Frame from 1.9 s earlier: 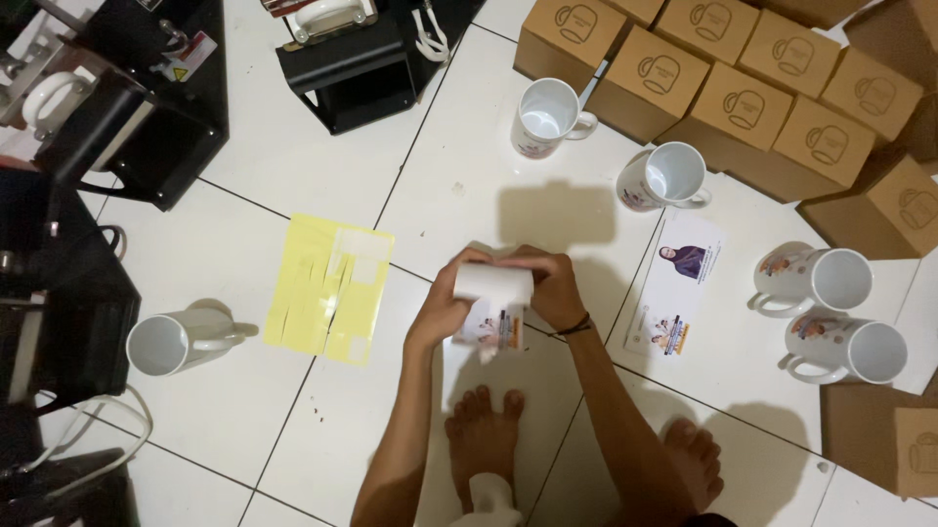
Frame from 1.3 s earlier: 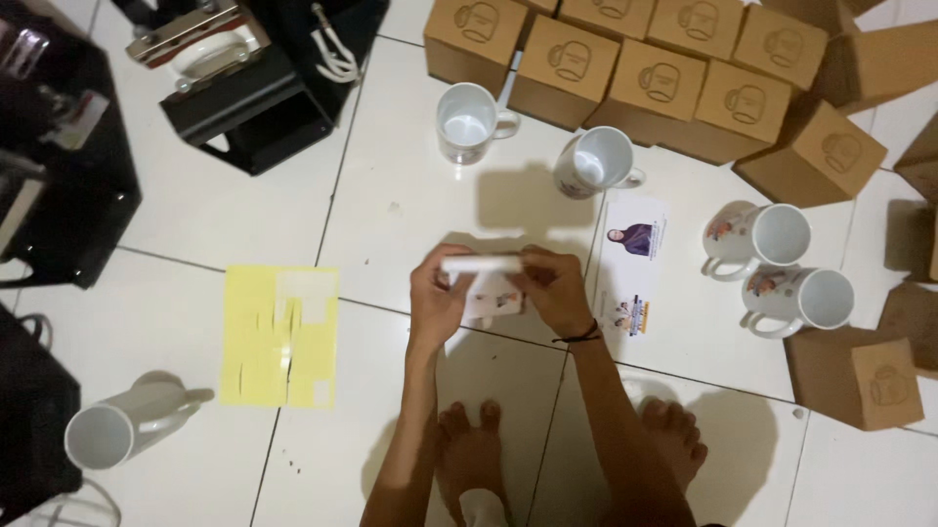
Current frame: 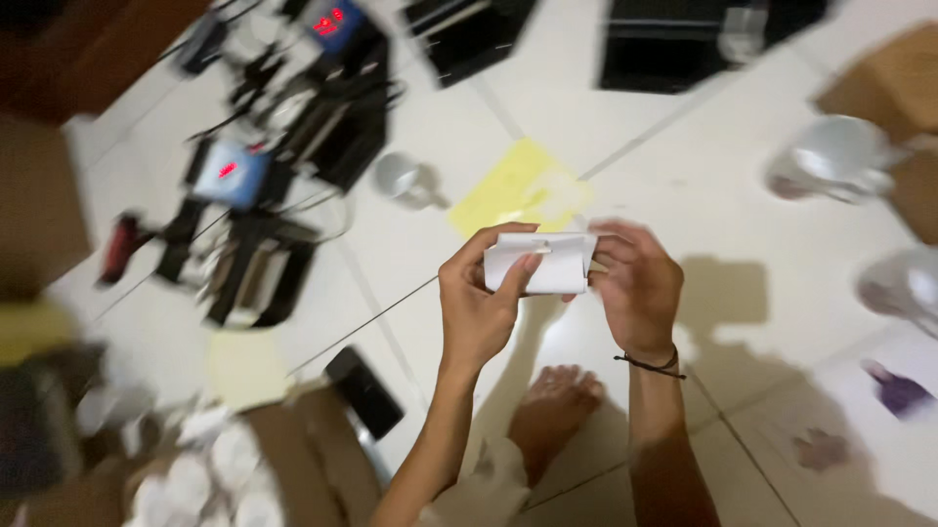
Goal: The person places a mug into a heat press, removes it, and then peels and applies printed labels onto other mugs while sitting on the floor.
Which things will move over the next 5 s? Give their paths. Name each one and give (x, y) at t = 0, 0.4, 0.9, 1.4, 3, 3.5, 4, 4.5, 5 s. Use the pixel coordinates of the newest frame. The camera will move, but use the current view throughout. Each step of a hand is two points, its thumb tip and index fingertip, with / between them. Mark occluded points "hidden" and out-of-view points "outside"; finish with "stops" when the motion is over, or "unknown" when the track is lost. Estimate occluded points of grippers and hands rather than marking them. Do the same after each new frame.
folded used transfer paper: (539, 263) (298, 404) outside outside hidden hidden hidden hidden hidden
left hand: (546, 262)/(548, 252) (305, 404)/(291, 392) outside outside unknown
right hand: (599, 284)/(602, 249) (330, 381)/(333, 396) outside outside (183, 453)/(162, 458) outside unknown

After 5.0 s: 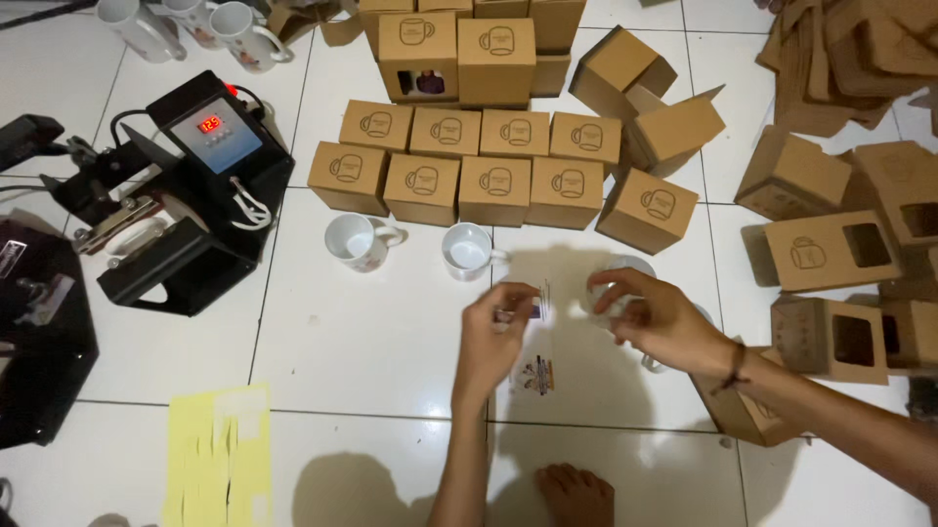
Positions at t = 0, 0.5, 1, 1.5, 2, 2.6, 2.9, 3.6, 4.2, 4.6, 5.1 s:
stack of printed labels: (531, 344) (531, 344) (531, 344) (531, 344) (531, 344) (531, 344) (531, 344) (528, 315) (524, 329) (532, 339) (533, 318)
left hand: (531, 308)/(538, 297) (511, 294)/(518, 284) (501, 299)/(500, 292) (508, 282)/(511, 283) (530, 284)/(535, 282) (528, 292)/(532, 283) (460, 299)/(456, 291) (551, 342)/(500, 324) (520, 339)/(493, 326) (536, 339)/(530, 307) (534, 335)/(526, 314)
right hand: (615, 334)/(595, 286) (546, 325)/(528, 288) (536, 323)/(530, 311) (669, 479)/(618, 470) (627, 388)/(598, 386) (658, 309)/(647, 298) (624, 394)/(616, 371) (539, 363)/(556, 344) (540, 371)/(534, 364) (533, 359)/(538, 339) (536, 339)/(534, 337)

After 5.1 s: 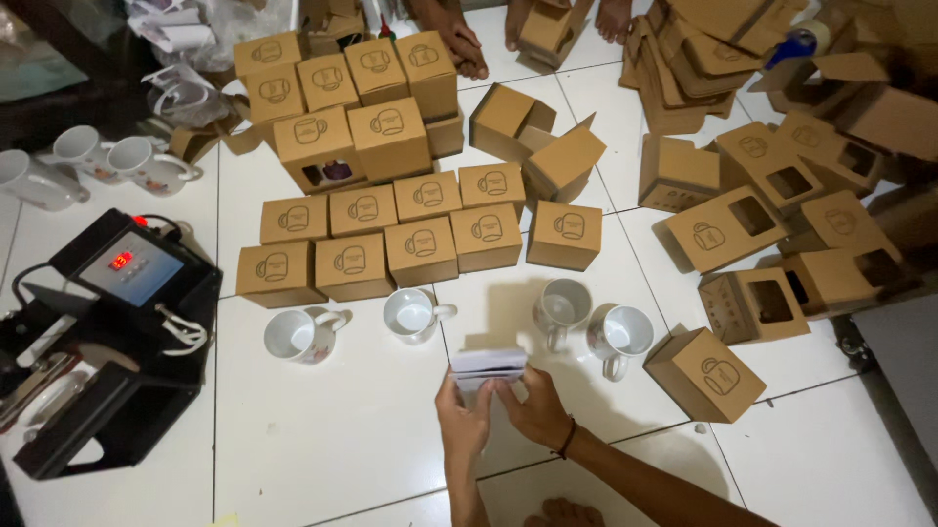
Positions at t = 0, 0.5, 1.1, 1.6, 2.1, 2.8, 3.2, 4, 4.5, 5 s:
stack of printed labels: (488, 367) (488, 351) (407, 421) (393, 446) (397, 432) outside outside outside stops
left hand: (492, 385)/(480, 366) (473, 394)/(438, 382) (385, 458)/(373, 461) (382, 473)/(339, 473) (372, 463)/(358, 480) outside outside outside outside unknown
right hand: (497, 388)/(495, 386) (494, 376)/(500, 350) (463, 401)/(461, 382) (428, 425)/(425, 405) (434, 417)/(439, 409) outside outside outside outside unknown

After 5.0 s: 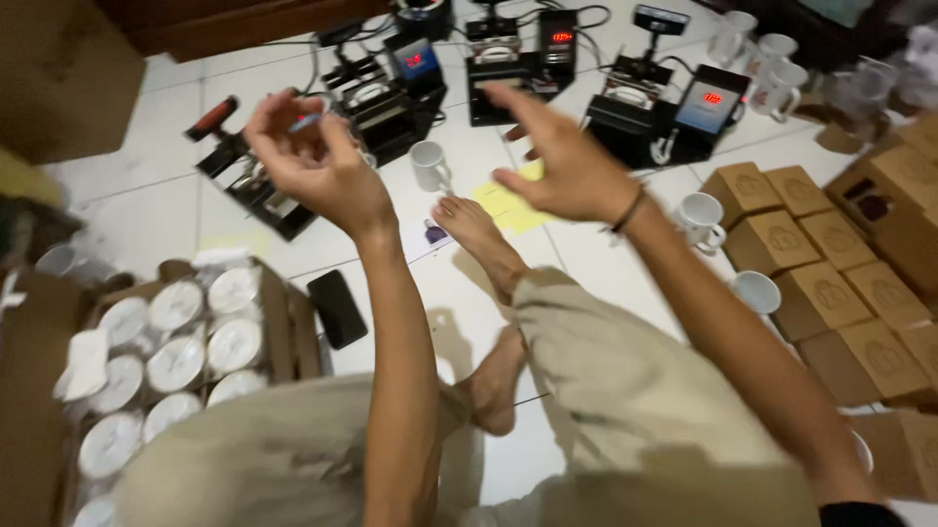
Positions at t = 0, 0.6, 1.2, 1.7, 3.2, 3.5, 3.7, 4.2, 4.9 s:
plain white mug: (237, 391) (237, 391) (237, 391) (237, 391) (243, 383) (205, 370) (252, 332) (375, 256) (406, 242)
clear plastic bag: (237, 391) (237, 391) (237, 391) (237, 391) (242, 383) (202, 372) (250, 327) (386, 260) (405, 249)
left hand: (327, 129)/(293, 104) (268, 123)/(227, 113) (337, 147)/(318, 138) (194, 344)/(163, 332) (174, 378)/(177, 354) (152, 371)/(151, 358) (211, 380)/(193, 328) (417, 295)/(390, 290) (393, 273)/(394, 261)
right hand: (501, 185)/(491, 96) (462, 157)/(434, 73) (364, 164)/(338, 133) (254, 309)/(239, 310) (260, 413)/(270, 411) (237, 362)/(249, 357) (261, 310)/(302, 304) (395, 194)/(406, 212) (444, 204)/(451, 220)

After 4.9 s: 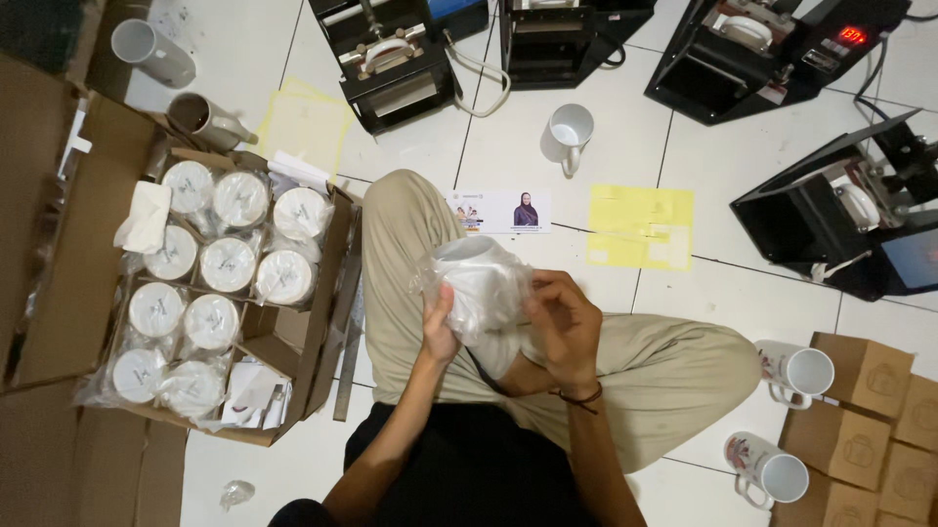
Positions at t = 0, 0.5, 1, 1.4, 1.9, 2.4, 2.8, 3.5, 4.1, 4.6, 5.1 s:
single printed label: hidden hidden hidden hidden hidden hidden hidden (567, 228) (557, 229) (568, 253) (574, 283)
plain white mug: (476, 285) (436, 290) (376, 264) (387, 290) (451, 307) (608, 334) (618, 279) (620, 283) (608, 286) (591, 274) (593, 265)
clear plastic bag: (472, 293) (409, 306) (303, 332) (290, 322) stops
left hand: (449, 291)/(458, 266) (382, 292)/(388, 290) (305, 354)/(298, 335) (297, 334)/(280, 314) (262, 315)/(263, 308) (509, 245)/(521, 193) (522, 251)/(536, 209) (549, 241)/(563, 219) (539, 243)/(547, 226) (560, 260)/(562, 243) (581, 293)/(591, 241)
right hand: (536, 300)/(534, 318) (487, 312)/(489, 291) (411, 288)/(426, 282) (413, 319)/(425, 319) (475, 329)/(485, 346) (630, 362)/(622, 369) (640, 306)/(635, 312) (632, 306)/(629, 305) (627, 299)/(627, 306) (611, 283)/(610, 313) (636, 267)/(620, 291)

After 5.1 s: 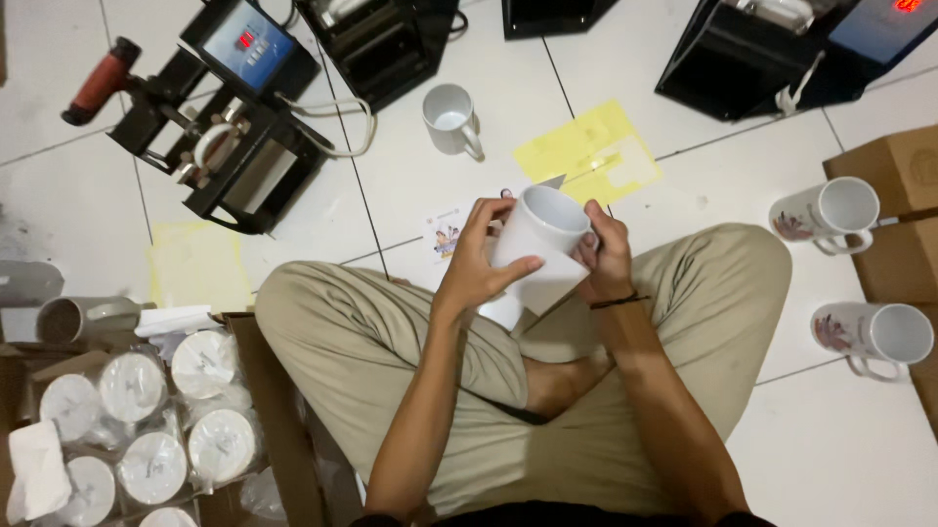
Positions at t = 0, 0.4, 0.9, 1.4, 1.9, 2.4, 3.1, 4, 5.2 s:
single printed label: (533, 266) (523, 238) (520, 244) (520, 244) (494, 244) (487, 253) (480, 256) (487, 248) (503, 231)
plain white mug: (541, 236) (524, 229) (522, 234) (521, 236) (501, 237) (496, 245) (489, 244) (496, 240) (513, 228)
left hand: (543, 274)/(521, 212) (523, 228)/(522, 216) (536, 245)/(520, 223) (542, 256)/(524, 230) (512, 248)/(494, 229) (510, 262)/(490, 229) (509, 267)/(489, 229) (512, 264)/(502, 225) (525, 233)/(519, 224)
right hand: (589, 210)/(589, 244) (567, 226)/(558, 232) (568, 230)/(563, 233) (565, 230)/(560, 233) (519, 273)/(526, 251) (514, 286)/(537, 243) (512, 283)/(527, 243) (509, 282)/(529, 243) (514, 266)/(539, 238)

